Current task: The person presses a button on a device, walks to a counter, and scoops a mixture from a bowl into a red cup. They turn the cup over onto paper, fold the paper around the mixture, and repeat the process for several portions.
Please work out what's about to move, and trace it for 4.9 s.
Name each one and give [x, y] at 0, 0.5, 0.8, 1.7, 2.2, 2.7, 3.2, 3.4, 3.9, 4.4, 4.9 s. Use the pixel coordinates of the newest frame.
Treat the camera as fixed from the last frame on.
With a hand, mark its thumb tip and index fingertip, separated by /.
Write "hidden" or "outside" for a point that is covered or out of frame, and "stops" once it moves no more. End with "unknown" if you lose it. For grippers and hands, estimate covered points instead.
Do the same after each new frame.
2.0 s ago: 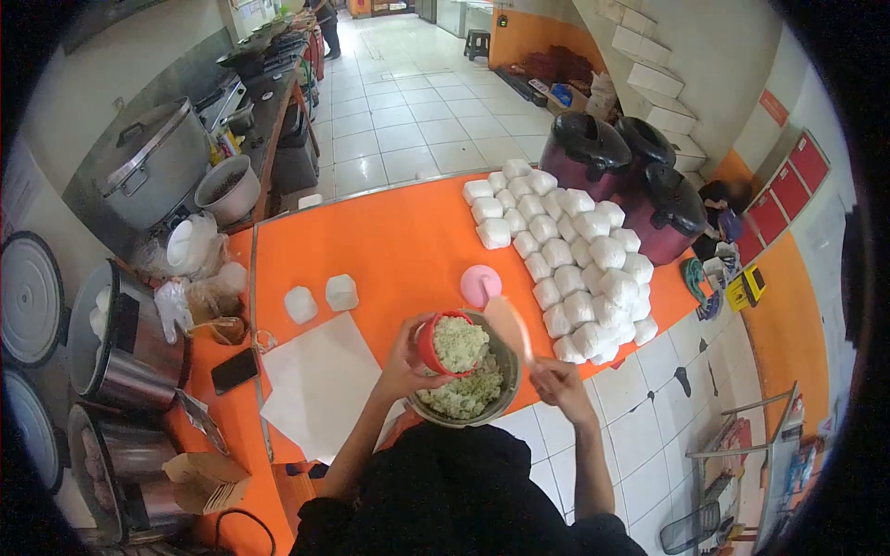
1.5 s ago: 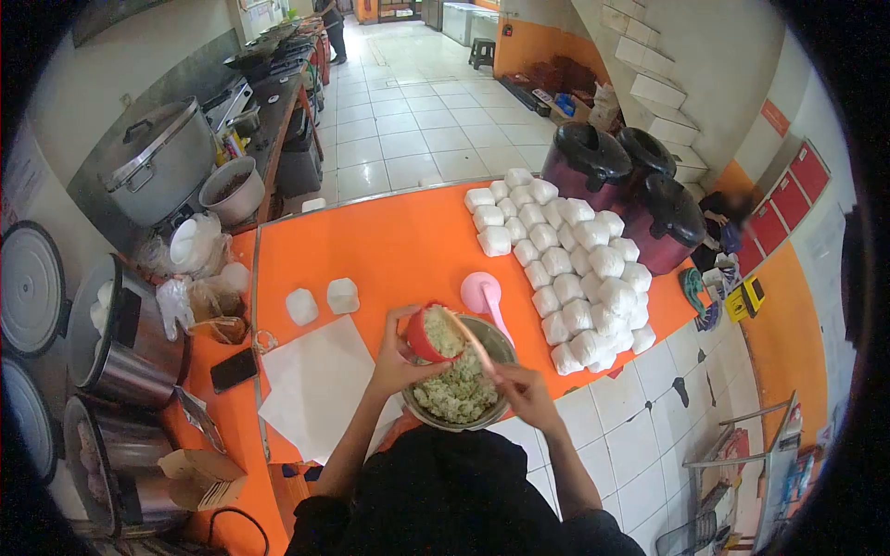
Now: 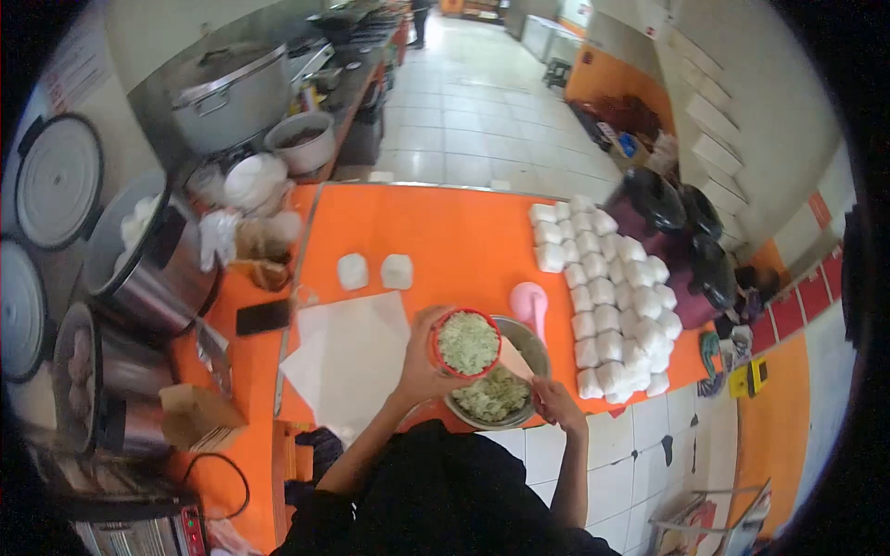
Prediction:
red plastic cup: [464, 343] [407, 380] [368, 346] [359, 356] [489, 369] stops
peach rice paddle: [519, 367] [504, 399] stops
left hand: [480, 375]/[452, 313] [413, 400]/[375, 356] [354, 426]/[351, 406] [348, 425]/[350, 418] [346, 418]/[346, 410] [315, 425]/[318, 416] [315, 365]/[313, 369] [322, 369]/[316, 367] [354, 403]/[363, 380] stops
right hand: [538, 378]/[535, 398] [425, 367]/[393, 369] [355, 358]/[362, 329] [344, 370]/[351, 336] [449, 379]/[473, 353] [394, 422]/[388, 409] [402, 367]/[408, 384] [395, 373]/[408, 383] [422, 392]/[417, 395] [404, 337]/[418, 314] [380, 333]/[378, 319]

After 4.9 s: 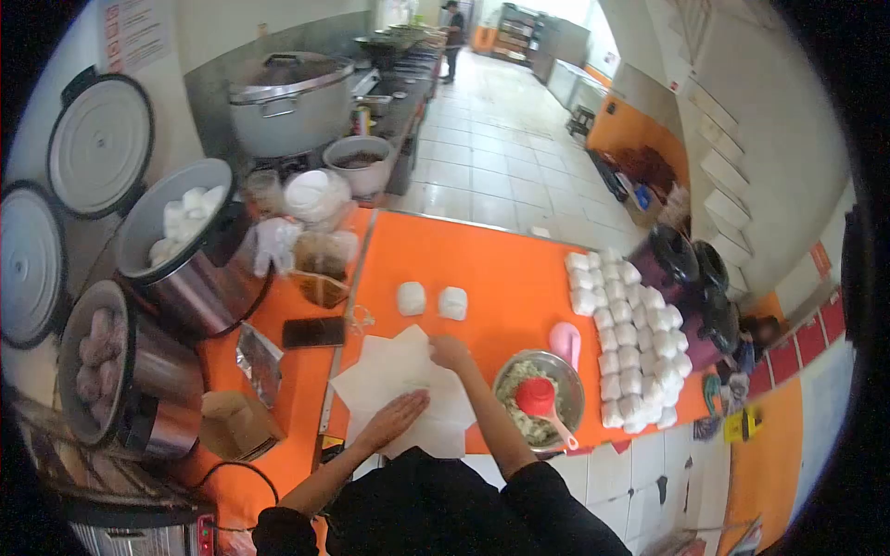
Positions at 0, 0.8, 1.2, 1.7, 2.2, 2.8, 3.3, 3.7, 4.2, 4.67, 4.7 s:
white wrapping paper sheet: [410, 378] [412, 377] [415, 377] [424, 375] [419, 376] [412, 407] [414, 406] [415, 402] [417, 412] [414, 400] [414, 400]
left hand: [410, 418]/[425, 400] [378, 396]/[383, 389] [397, 387]/[395, 384] [425, 397]/[426, 384] [410, 393]/[415, 380] [390, 409]/[394, 399] [388, 412]/[390, 403] [393, 400]/[403, 385] [394, 413]/[401, 407] [406, 390]/[408, 380] [405, 391]/[407, 381]
right hand: [433, 359]/[431, 346] [433, 410]/[431, 406] [437, 416]/[428, 409] [459, 399]/[475, 389] [435, 400]/[428, 383] [435, 424]/[433, 413] [436, 420]/[437, 417] [432, 409]/[439, 400] [438, 413]/[434, 403] [430, 402]/[428, 392] [433, 403]/[431, 394]

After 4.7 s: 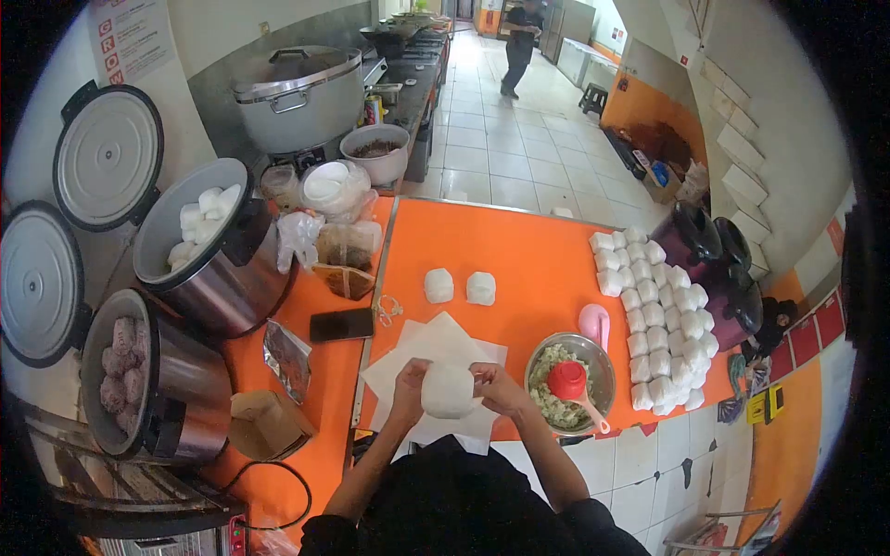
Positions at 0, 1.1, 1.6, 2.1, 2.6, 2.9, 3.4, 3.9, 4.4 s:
red plastic cup: [567, 379] [567, 379] [567, 379] [567, 379] [567, 379] [569, 377] [533, 343] [535, 339] [541, 339]
peach rice paddle: [588, 406] [588, 406] [588, 406] [588, 400] [589, 398] [589, 395] [596, 364] [580, 389] [573, 405]
white wrapping paper sheet: [448, 389] [448, 366] [486, 368] [511, 308] stops
left hand: [438, 381]/[440, 370] [438, 357]/[442, 349] [487, 349]/[477, 355] [516, 291]/[494, 292] [566, 334]/[564, 312] [580, 388]/[594, 356] [531, 330]/[538, 327] [535, 323]/[541, 322] [543, 326]/[543, 319]
right hand: [467, 392]/[465, 383] [449, 374]/[465, 359] [496, 368]/[501, 362] [587, 412]/[596, 401] [594, 407]/[599, 401] [600, 403]/[600, 397] [603, 365]/[604, 370] [600, 409]/[591, 395] [580, 416]/[577, 411]

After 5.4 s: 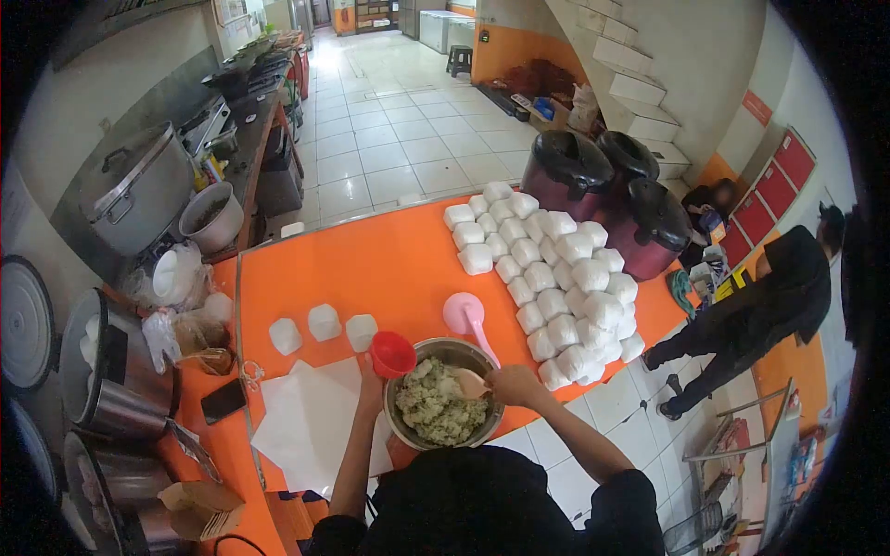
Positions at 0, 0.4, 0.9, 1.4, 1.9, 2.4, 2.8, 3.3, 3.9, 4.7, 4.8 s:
red plastic cup: [391, 354] [408, 350] [399, 339] [384, 360] [424, 383] [421, 377] [428, 380] [423, 382] [368, 368] stops
peach rice paddle: [476, 385] [456, 394] [459, 396] [481, 388] [475, 370] [450, 382] [460, 386] [445, 388] stops
left hand: [366, 351]/[387, 341] [378, 346]/[396, 337] [373, 338]/[390, 326] [364, 353]/[376, 343] [403, 373]/[427, 360] [413, 387]/[410, 359] [417, 391]/[413, 365] [421, 390]/[407, 363] [336, 377]/[353, 355] stops
right hand: [494, 389]/[493, 387] [464, 391]/[468, 392] [463, 392]/[467, 396] [488, 380]/[491, 388] [495, 374]/[494, 368] [479, 416]/[472, 391] [496, 413]/[486, 389] [467, 425]/[461, 402] [460, 382]/[469, 385] stops

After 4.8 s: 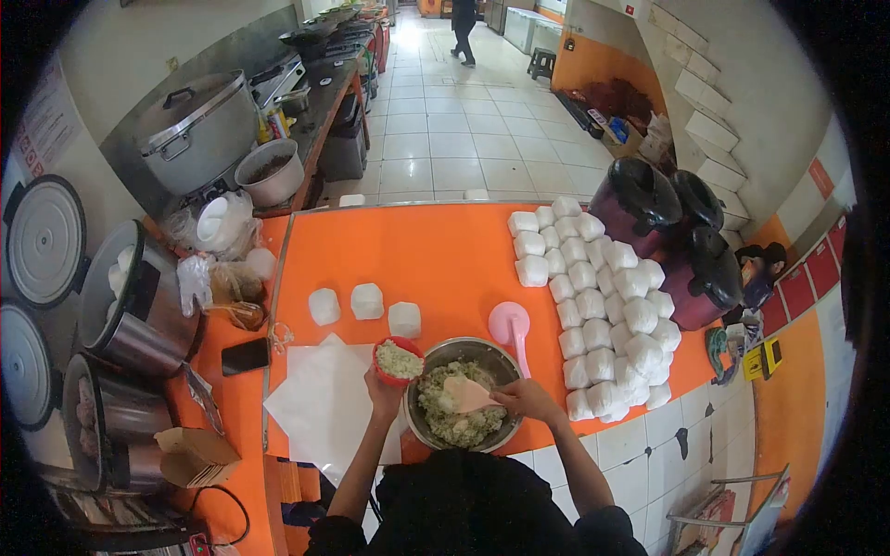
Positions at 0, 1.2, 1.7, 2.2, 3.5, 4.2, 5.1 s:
red plastic cup: [398, 361] [451, 372] [464, 388] [456, 387] [398, 354] [394, 355] [451, 380]
peach rice paddle: [474, 396] [487, 379] [497, 398] [491, 398] [458, 386] [475, 391] [492, 381]
left hand: [375, 365]/[390, 348] [441, 373]/[440, 352] [449, 378]/[461, 367] [439, 368]/[455, 359] [378, 357]/[390, 341] [371, 358]/[388, 343] [452, 406]/[438, 349]
right hand: [492, 396]/[497, 403] [499, 408]/[501, 397] [524, 434]/[516, 415] [517, 433]/[511, 410] [474, 403]/[476, 403] [504, 397]/[498, 412] [510, 423]/[507, 405]

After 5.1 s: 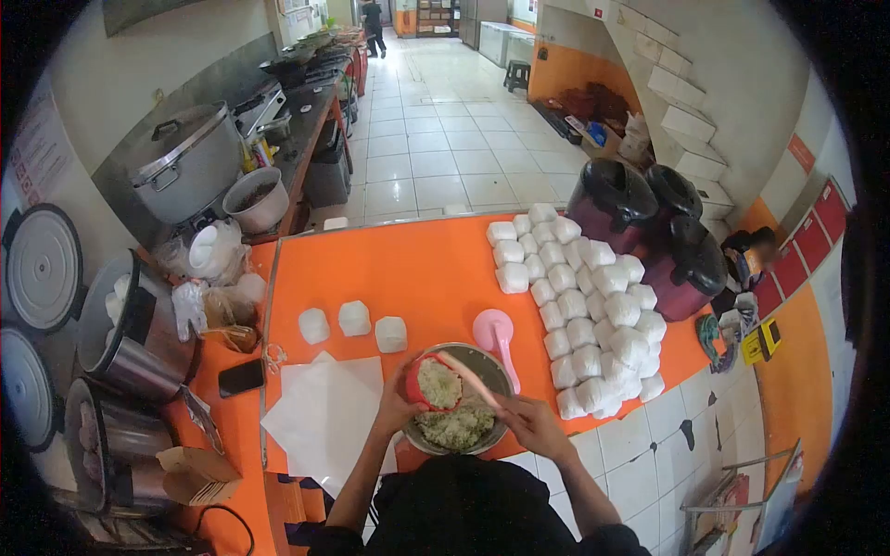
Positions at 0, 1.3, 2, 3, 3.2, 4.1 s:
red plastic cup: [434, 384] [398, 417] [333, 419] [356, 393] [424, 390] [441, 401]
peach rice paddle: [474, 382] [460, 426] stops
left hand: [436, 407]/[421, 355] [406, 445]/[354, 398] [317, 483]/[319, 469] [319, 476]/[315, 471] [319, 475]/[315, 470] [284, 465]/[283, 460]
right hand: [494, 421]/[491, 404] [411, 410]/[385, 406] [321, 437]/[305, 412] [332, 417]/[336, 378] [389, 411]/[405, 377] [370, 467]/[367, 462]

